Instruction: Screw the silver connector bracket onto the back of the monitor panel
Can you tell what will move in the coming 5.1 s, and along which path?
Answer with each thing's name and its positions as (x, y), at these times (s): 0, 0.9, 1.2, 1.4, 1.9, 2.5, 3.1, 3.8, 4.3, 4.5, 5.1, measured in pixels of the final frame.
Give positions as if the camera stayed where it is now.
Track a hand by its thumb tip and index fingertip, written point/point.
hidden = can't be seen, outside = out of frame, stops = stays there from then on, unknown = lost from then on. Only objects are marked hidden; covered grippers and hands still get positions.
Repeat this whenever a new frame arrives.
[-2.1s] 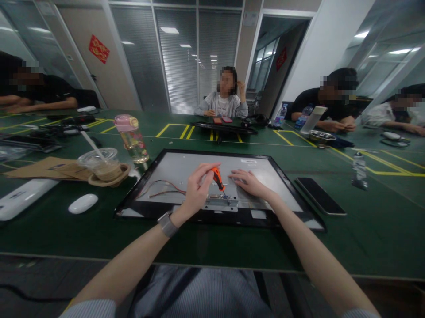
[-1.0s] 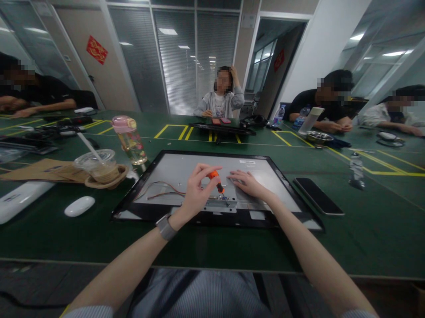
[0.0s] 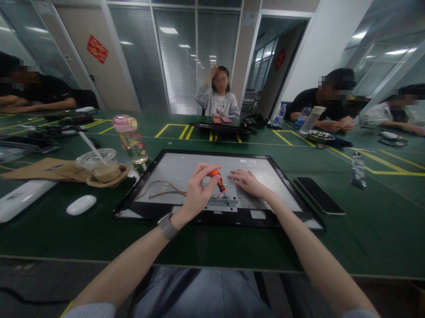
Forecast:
orange and black screwdriver: (220, 185) (220, 184) (216, 180) (207, 180) stops
left hand: (217, 176)/(222, 168) (215, 174)/(222, 164) (215, 171)/(215, 157) (214, 170)/(210, 160) (216, 171)/(211, 162) (210, 171)/(213, 164) (202, 162)/(211, 161) (201, 161)/(210, 164) (201, 162)/(211, 163) (206, 165)/(211, 163) (201, 163)/(210, 163)

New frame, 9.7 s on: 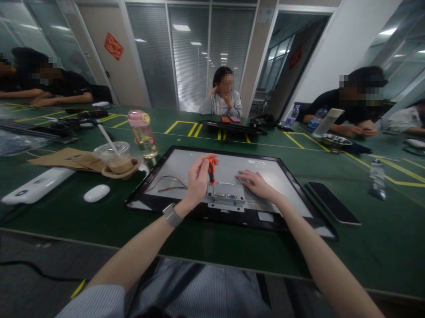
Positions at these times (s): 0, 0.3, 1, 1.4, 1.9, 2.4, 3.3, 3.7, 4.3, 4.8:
left hand: (209, 158)/(217, 158) (212, 159)/(218, 159) (215, 161)/(220, 162) (210, 159)/(218, 156) (207, 160)/(219, 159) (217, 163)/(218, 162) (211, 161)/(218, 155) stops

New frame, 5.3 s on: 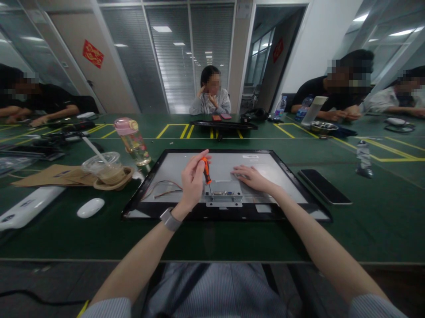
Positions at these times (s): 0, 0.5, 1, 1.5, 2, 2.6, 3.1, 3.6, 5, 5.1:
left hand: (203, 161)/(209, 152) (204, 162)/(212, 154) (206, 163)/(214, 161) (211, 167)/(217, 160) (210, 166)/(215, 161) (209, 165)/(206, 158) (208, 165)/(209, 159) (206, 166)/(211, 160) (213, 166)/(213, 163) (211, 165)/(212, 162)

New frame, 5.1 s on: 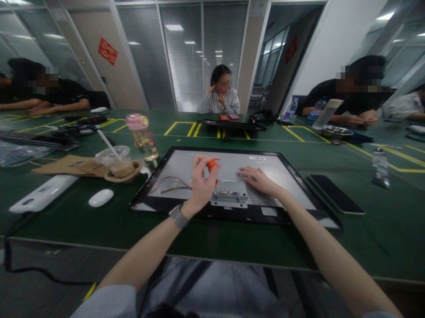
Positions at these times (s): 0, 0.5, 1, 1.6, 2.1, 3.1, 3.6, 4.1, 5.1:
left hand: (218, 163)/(220, 160) (221, 164)/(219, 163) (220, 162)/(220, 164) (216, 162)/(221, 159) (214, 160)/(221, 158) (214, 162)/(222, 160) (223, 165)/(221, 161) (218, 163)/(220, 153) (215, 160)/(227, 155)

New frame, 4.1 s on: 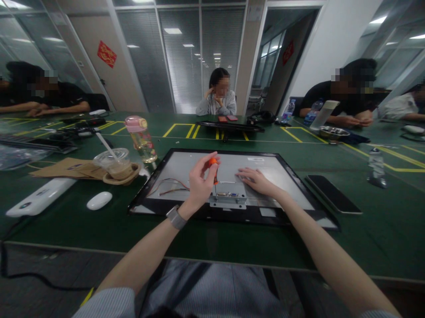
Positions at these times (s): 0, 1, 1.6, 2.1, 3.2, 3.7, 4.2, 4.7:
left hand: (216, 164)/(218, 154) (214, 162)/(225, 156) (216, 164)/(226, 157) (224, 173)/(225, 165) (216, 165)/(222, 159) (213, 164)/(220, 154) (214, 166)/(222, 157) (211, 164)/(220, 157)

